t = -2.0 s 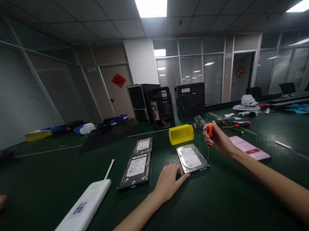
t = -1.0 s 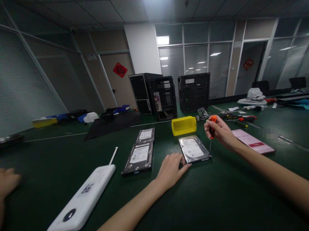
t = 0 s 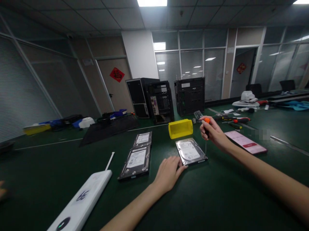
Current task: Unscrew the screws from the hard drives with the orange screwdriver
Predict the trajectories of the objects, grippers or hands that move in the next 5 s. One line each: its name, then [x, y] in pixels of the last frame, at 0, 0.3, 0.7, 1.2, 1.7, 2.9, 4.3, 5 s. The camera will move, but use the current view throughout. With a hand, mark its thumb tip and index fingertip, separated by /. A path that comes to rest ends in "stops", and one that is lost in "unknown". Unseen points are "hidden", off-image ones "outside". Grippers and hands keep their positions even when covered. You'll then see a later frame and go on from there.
right hand: [204, 123]/[202, 120] [206, 121]/[200, 123] [206, 122]/[202, 122] [205, 122]/[202, 121] [207, 121]/[203, 121] [204, 124]/[201, 121] [209, 120]/[206, 121] [209, 120]/[207, 126]

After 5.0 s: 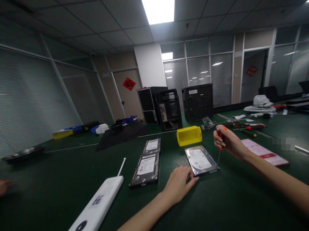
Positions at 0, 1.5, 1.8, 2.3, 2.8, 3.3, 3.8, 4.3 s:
right hand: [220, 128]/[218, 134] [224, 125]/[218, 128] [225, 126]/[216, 128] [215, 133]/[216, 130] [219, 130]/[214, 132] [223, 125]/[215, 130] [219, 129]/[217, 131] [217, 130]/[217, 130]

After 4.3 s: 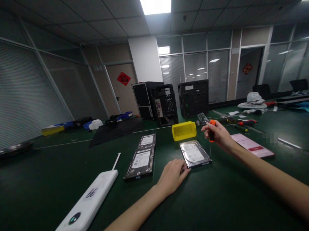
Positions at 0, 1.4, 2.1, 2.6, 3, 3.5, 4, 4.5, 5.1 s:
right hand: [209, 125]/[209, 125] [211, 124]/[207, 126] [215, 121]/[206, 127] [211, 124]/[209, 127] [214, 122]/[207, 127] [218, 120]/[210, 126] [209, 125]/[208, 128] [212, 123]/[205, 128] [209, 124]/[204, 125]

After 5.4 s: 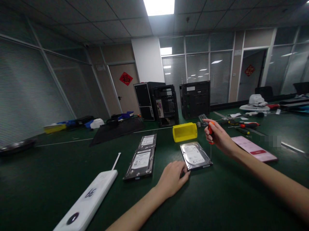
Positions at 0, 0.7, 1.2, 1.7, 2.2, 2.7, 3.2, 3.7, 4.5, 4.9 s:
right hand: [212, 125]/[207, 122] [215, 123]/[207, 124] [215, 122]/[208, 124] [215, 123]/[209, 126] [210, 127]/[209, 128] [206, 131]/[209, 130] [213, 124]/[206, 127] [216, 123]/[209, 126] [219, 122]/[208, 123] [211, 126]/[212, 127]

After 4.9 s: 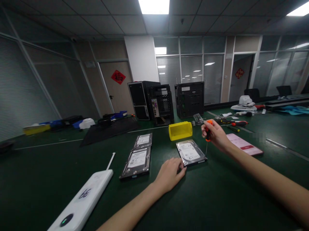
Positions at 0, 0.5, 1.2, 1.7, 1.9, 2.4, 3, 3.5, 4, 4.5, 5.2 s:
orange and black screwdriver: [208, 137] [207, 138] [206, 137] [208, 138] [208, 138] [208, 138] [206, 138] [207, 138] [221, 131] [222, 147] [234, 161]
left hand: [185, 168]/[183, 170] [185, 168]/[183, 170] [184, 169]/[183, 170] [185, 169]/[183, 170] [185, 169]/[183, 170] [184, 169]/[182, 170] [185, 169]/[183, 170] [185, 168]/[183, 169] [185, 168]/[183, 170] [184, 165]/[180, 167] [153, 157]/[137, 143]
right hand: [206, 124]/[207, 125] [208, 123]/[203, 123] [210, 122]/[203, 124] [206, 125]/[205, 123] [212, 120]/[203, 125] [204, 126]/[206, 125] [208, 123]/[203, 127] [202, 128]/[205, 128] [226, 114]/[228, 121] [205, 136]/[207, 138] [215, 154]/[211, 151]

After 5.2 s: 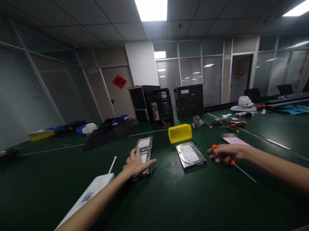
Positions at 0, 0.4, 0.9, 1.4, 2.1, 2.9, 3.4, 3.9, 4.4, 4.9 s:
orange and black screwdriver: [232, 162] [231, 169] [228, 172] [198, 137] [189, 139] [200, 156] [215, 163] [232, 171] [233, 172] [235, 173]
silver hard drive: [190, 155] [190, 155] [190, 155] [190, 155] [190, 155] [198, 178] stops
dark hard drive with white label: [139, 164] [139, 164] [141, 167] [145, 169] [147, 167] [147, 161] stops
left hand: [153, 160]/[138, 147] [152, 161]/[140, 147] [155, 164]/[143, 148] [171, 168]/[159, 145] [154, 185]/[161, 161] [155, 173]/[159, 154] [155, 163]/[160, 160] [160, 163]/[163, 160] [177, 166]/[180, 167] [174, 172]/[176, 175]
right hand: [214, 156]/[210, 153] [212, 168]/[205, 158] [207, 170]/[202, 154] [193, 145]/[194, 142] [187, 144]/[187, 142] [195, 163]/[192, 160] [205, 154]/[205, 153] [204, 158]/[201, 154] [198, 161]/[197, 162] [196, 164]/[195, 165]

